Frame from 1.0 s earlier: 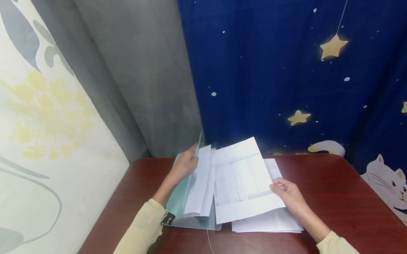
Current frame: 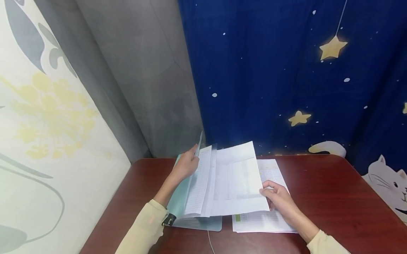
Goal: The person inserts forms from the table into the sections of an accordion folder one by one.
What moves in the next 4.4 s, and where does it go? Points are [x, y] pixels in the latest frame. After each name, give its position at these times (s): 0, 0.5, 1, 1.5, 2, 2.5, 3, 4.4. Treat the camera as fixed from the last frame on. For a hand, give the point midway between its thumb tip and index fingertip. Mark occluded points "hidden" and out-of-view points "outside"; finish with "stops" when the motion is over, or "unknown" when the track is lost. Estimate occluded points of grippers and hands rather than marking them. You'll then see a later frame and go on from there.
creased black-and-white form: [233, 181] [228, 184] [228, 182] [223, 181] [221, 185] [219, 184] [218, 184] [211, 186]
right hand: [256, 191] [250, 193] [249, 188] [243, 189] [235, 192] [227, 190] [220, 190] [207, 192]

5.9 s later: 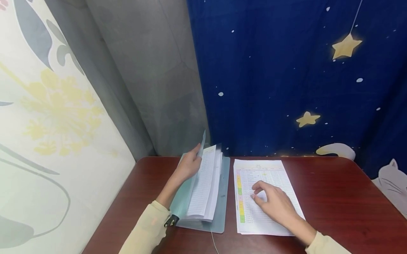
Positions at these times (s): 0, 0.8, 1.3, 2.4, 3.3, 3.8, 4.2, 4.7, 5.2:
form with colored margin: [268, 195] [268, 195] [268, 195] [273, 197] [269, 185] [258, 181] [253, 180] [251, 180] [250, 180]
right hand: [249, 193] [284, 192] [288, 194] [296, 199] [290, 189] [279, 185] [275, 183] [273, 184] [271, 185]

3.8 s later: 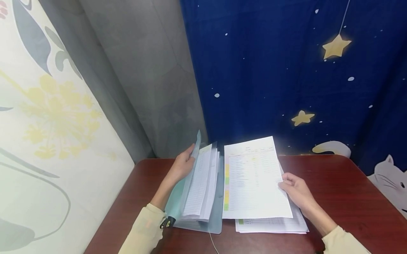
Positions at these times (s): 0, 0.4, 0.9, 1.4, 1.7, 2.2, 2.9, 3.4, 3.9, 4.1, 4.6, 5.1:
form with colored margin: [254, 179] [249, 178] [247, 178] [246, 178] [248, 177] [243, 179] [232, 184] [229, 189] [226, 190] [224, 189] [222, 189] [219, 188]
right hand: [275, 183] [271, 182] [270, 182] [268, 183] [270, 183] [264, 185] [252, 192] [248, 199] [238, 194] [236, 193] [229, 192] [222, 190]

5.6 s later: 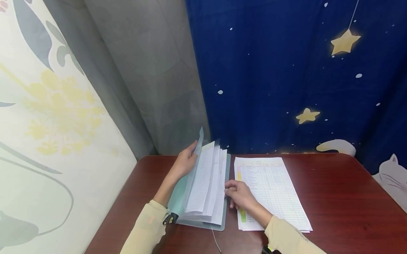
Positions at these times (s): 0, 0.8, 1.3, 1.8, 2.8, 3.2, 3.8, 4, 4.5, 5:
right hand: [221, 190] [216, 190] [214, 188] [218, 190] [278, 193] [292, 198] [294, 205] stops

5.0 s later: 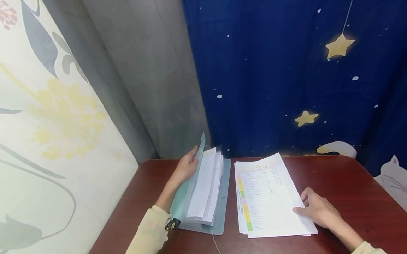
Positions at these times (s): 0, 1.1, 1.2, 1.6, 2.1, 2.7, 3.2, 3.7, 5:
translucent teal accordion folder: [200, 193] [200, 194] [200, 194] [199, 193] [199, 194] [192, 194] stops
form with colored margin: [273, 195] [269, 188] [268, 188] [262, 180] [253, 178] [234, 179] [224, 179] [222, 176] [212, 180]
right hand: [296, 206] [295, 201] [295, 199] [291, 194] [281, 193] [263, 192] [250, 187] [247, 182] [228, 187]

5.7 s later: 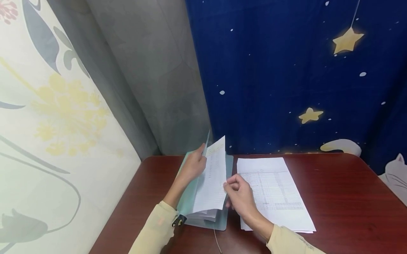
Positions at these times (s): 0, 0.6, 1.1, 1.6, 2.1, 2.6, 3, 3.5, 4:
form with colored margin: [211, 177] [208, 179] [206, 180] [204, 182] [204, 183] hidden hidden hidden hidden
right hand: [221, 185] [213, 187] [207, 187] [202, 188] [204, 189] [211, 184] [219, 186] [251, 185] [277, 190]

